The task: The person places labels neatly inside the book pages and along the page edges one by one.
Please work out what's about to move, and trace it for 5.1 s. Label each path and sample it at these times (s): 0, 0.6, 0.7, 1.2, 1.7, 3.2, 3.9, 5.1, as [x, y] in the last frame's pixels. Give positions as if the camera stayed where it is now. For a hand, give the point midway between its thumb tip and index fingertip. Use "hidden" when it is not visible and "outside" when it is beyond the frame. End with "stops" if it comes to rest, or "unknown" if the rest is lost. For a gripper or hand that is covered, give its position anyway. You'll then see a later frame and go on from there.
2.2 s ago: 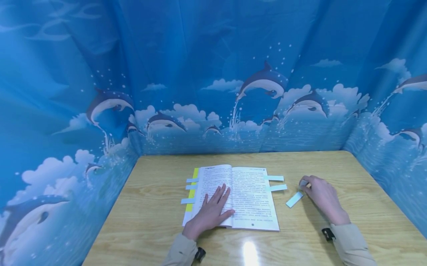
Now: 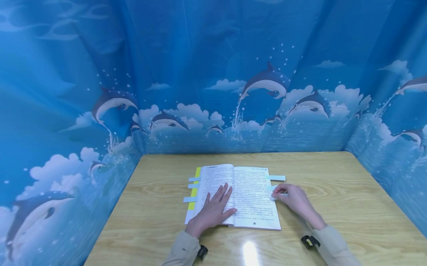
right hand: [273, 196] [271, 198] [271, 198] [271, 199] [273, 199] [296, 201] [299, 197] [304, 187]

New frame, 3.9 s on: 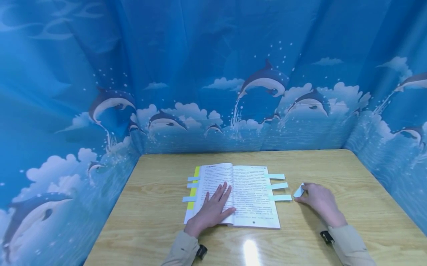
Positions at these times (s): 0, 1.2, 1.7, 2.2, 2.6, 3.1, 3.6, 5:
right hand: [298, 195] [304, 185] [304, 187] [303, 188] [303, 189] [303, 189] [303, 188] [302, 191]

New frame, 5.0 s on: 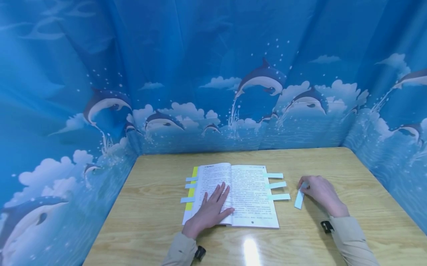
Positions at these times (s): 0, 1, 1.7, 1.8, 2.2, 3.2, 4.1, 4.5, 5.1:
light blue sticky label: [304, 185] [307, 182] [308, 179] [307, 179] [306, 180] [301, 190] [277, 211] stops
right hand: [301, 190] [302, 186] [300, 179] [300, 179] [297, 180] [291, 187] [272, 207] [271, 210] [272, 211]

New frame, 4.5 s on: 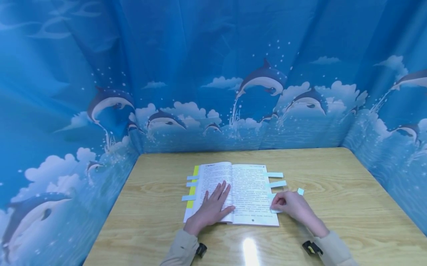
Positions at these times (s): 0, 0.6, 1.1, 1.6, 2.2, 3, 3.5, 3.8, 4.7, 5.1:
book with yellow cover: [232, 194] [232, 194] [232, 194] [232, 194] [232, 194] [234, 192] [240, 192] [245, 192] [252, 190] [253, 193]
light blue sticky label: [277, 210] [276, 210] [276, 212] [293, 214] stops
right hand: [271, 208] [272, 209] [272, 210] [280, 201] [259, 203] [259, 206] [246, 209] [236, 212] [246, 220] [264, 239]

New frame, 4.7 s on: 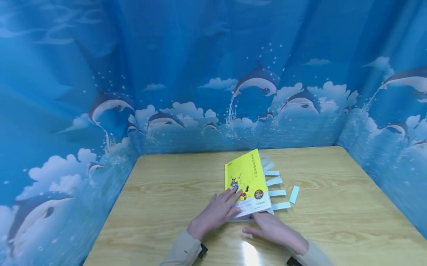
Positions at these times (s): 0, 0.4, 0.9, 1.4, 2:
right hand: [243, 216] [260, 234] [249, 203] stops

